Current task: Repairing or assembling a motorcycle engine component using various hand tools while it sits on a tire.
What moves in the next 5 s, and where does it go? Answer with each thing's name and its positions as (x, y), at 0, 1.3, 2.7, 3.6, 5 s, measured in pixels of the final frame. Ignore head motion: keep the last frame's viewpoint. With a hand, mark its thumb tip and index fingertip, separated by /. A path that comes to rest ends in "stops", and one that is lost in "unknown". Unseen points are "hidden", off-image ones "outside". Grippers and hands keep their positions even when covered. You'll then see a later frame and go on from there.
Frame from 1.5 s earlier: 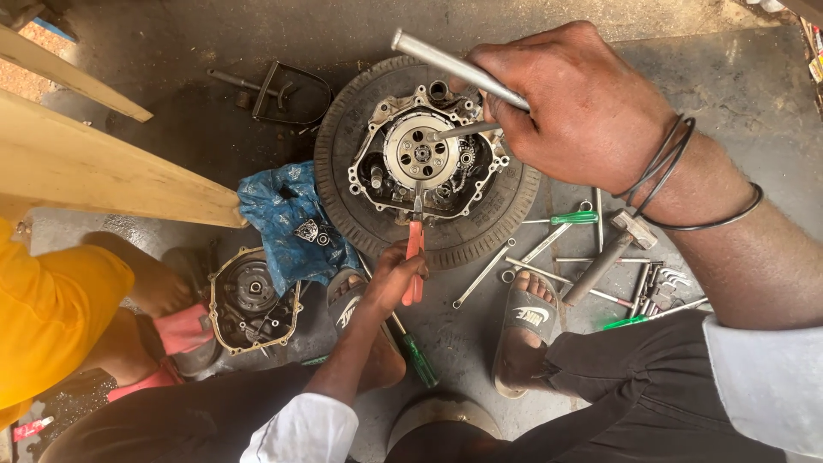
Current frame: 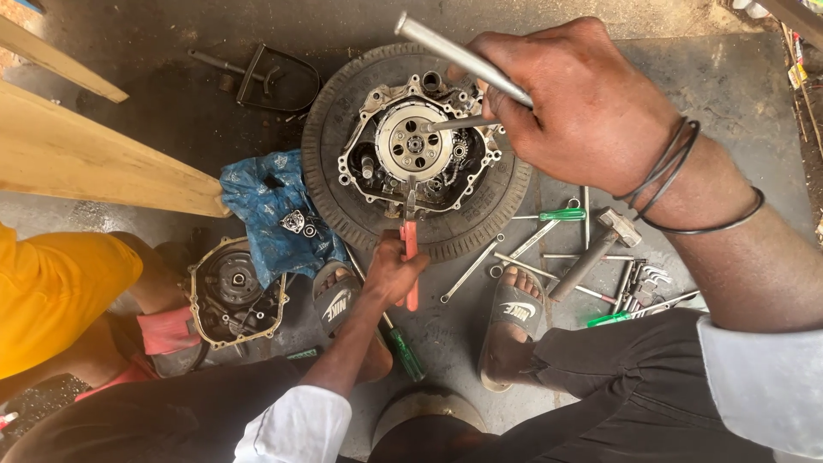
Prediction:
metal T-handle socket wrench: (489, 77) (431, 112) (380, 144) (400, 130) (431, 113)
red-handled pliers: (410, 239) (407, 242) (422, 241) (432, 246) (461, 283)
left hand: (423, 258)/(413, 269) (421, 244)/(393, 228) (443, 236)/(436, 228) (449, 229)/(451, 227) (478, 271)/(462, 260)
right hand: (494, 95)/(462, 72) (461, 142)/(435, 88) (420, 152)/(396, 125) (355, 173)/(364, 115) (390, 121)/(422, 8)

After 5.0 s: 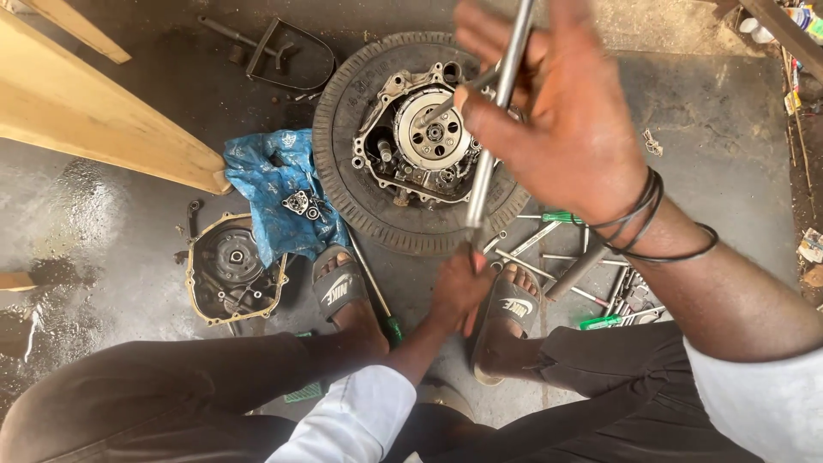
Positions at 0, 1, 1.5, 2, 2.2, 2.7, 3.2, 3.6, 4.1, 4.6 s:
metal T-handle socket wrench: (504, 90) (593, 62) (539, 88) (619, 89) (618, 146) (611, 175) (598, 161) (565, 116) (543, 76) (566, 109)
red-handled pliers: (475, 273) (466, 332) stops
left hand: (487, 263)/(471, 252) (445, 184)/(436, 153) (431, 183)/(425, 142) (534, 136)/(534, 86) (575, 107)/(551, 125) (551, 103)/(544, 129) (543, 100)/(531, 133) (508, 140)/(526, 107) (540, 166)/(536, 80) (570, 164)/(567, 95)
right hand: (459, 95)/outside (577, 94)/(575, 96) (534, 112)/(552, 112) (589, 106)/(574, 100) (597, 151)/(582, 154) (633, 164)/(591, 169) (615, 147)/(571, 154) (557, 119)/(533, 126) (522, 102)/(535, 78) outside/(773, 109)

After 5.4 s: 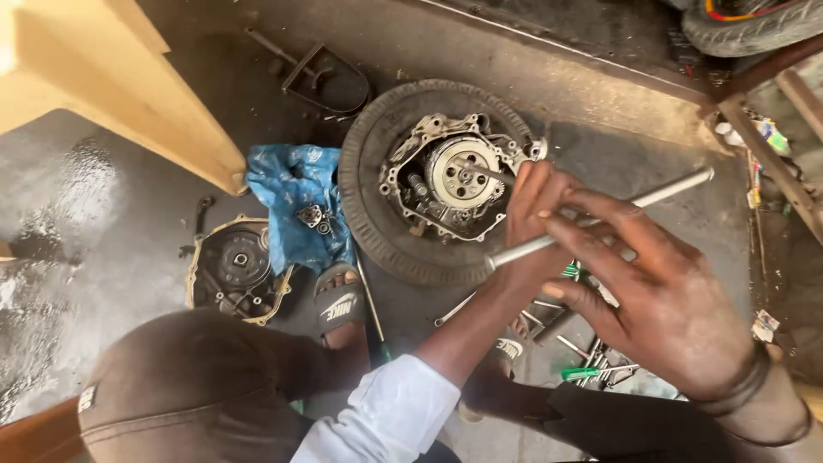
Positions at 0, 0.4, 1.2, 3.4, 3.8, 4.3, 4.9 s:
metal T-handle socket wrench: (572, 225) (617, 216) (624, 217) hidden (595, 209) (711, 308) (665, 319)
left hand: (598, 204)/(573, 202) (574, 199)/(561, 201) (569, 174)/(547, 181) (492, 228)/(504, 151) (430, 306)/(421, 256) (485, 353)/(477, 302) (485, 372)/(480, 311)
right hand: (550, 297)/(549, 225) (547, 304)/(556, 275) (604, 224)/(604, 168) (706, 67)/outside (574, 178)/(552, 139) (667, 304)/(654, 258) (658, 357)/(619, 304)

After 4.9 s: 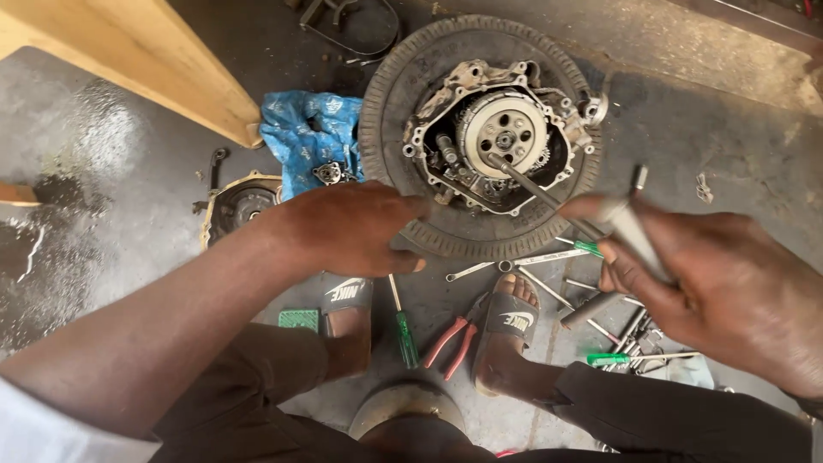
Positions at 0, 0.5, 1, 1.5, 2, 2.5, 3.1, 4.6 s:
metal T-handle socket wrench: (620, 221) (645, 183) (572, 220) (550, 242) (552, 234) (555, 231) (575, 216) (688, 196)
right hand: (606, 263)/(572, 206) (613, 198)/(614, 154) (594, 237)/(560, 204) (576, 259)/(538, 219) (598, 240)/(550, 214) (585, 232)/(542, 204) (589, 223)/(558, 181) (706, 112)/(672, 113)

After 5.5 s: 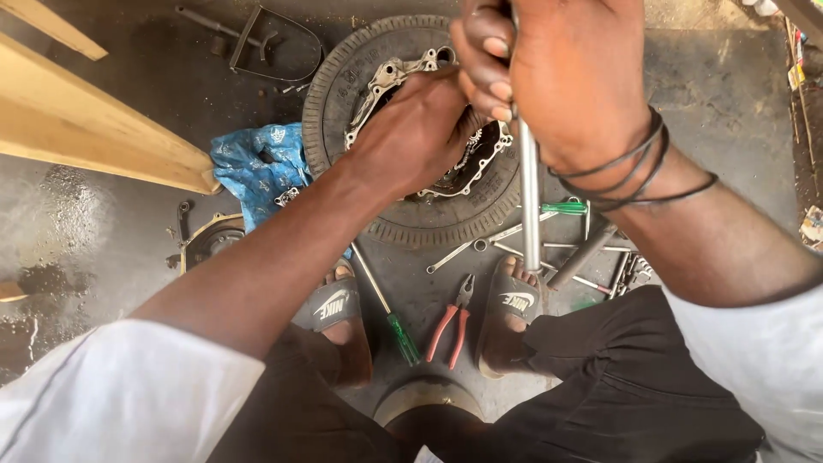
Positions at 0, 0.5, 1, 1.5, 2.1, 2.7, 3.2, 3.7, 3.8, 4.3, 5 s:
metal T-handle socket wrench: (527, 141) (538, 128) (540, 124) (502, 68) (421, 133) (520, 173) (572, 90) (551, 83) (615, 197) (492, 108) (505, 137)
left hand: (484, 117)/(489, 98) (498, 116)/(486, 93) (493, 118)/(483, 91) (473, 129)/(468, 92) (446, 137)/(447, 126) (466, 132)/(459, 118) (462, 99)/(459, 96) (475, 116)/(472, 104) (455, 130)/(459, 109) (365, 166)/(322, 113) (394, 147)/(356, 108)
right hand: outside/(508, 35) outside/(534, 58) (556, 1)/(542, 60) (449, 55)/(473, 68) (493, 138)/(441, 102) (496, 180)/(478, 153) unknown

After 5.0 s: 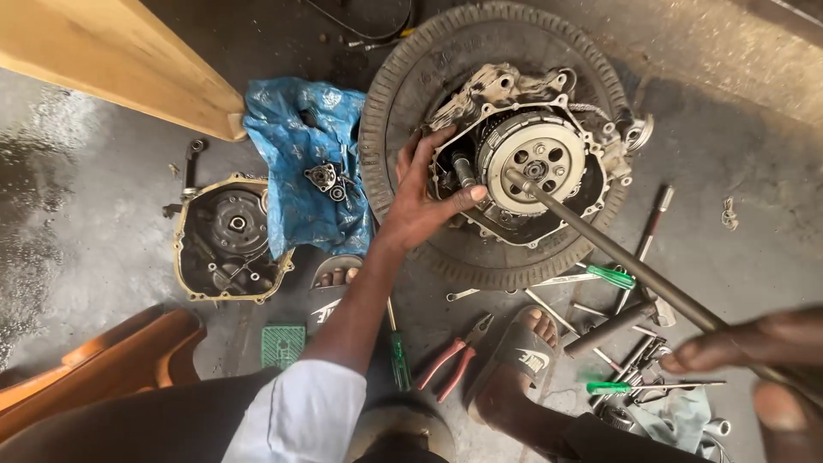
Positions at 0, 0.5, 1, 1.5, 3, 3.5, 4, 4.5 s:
metal T-handle socket wrench: (669, 293) (801, 336) (810, 393) (799, 305) (514, 270) (580, 276) (570, 272) (568, 275)
left hand: (488, 201)/(452, 128) (489, 193)/(454, 127) (580, 238)/(566, 179) (644, 361)/(647, 331) (461, 194)/(468, 172) (504, 198)/(491, 187) (487, 174)/(486, 190) (489, 190)/(485, 196)
right hand: (745, 349)/(738, 305) (750, 364)/(688, 314) (710, 389)/(705, 357) (705, 323)/(689, 318) (509, 319)/(494, 325) (551, 319)/(524, 326) (546, 314)/(520, 318) (550, 317)/(519, 316)

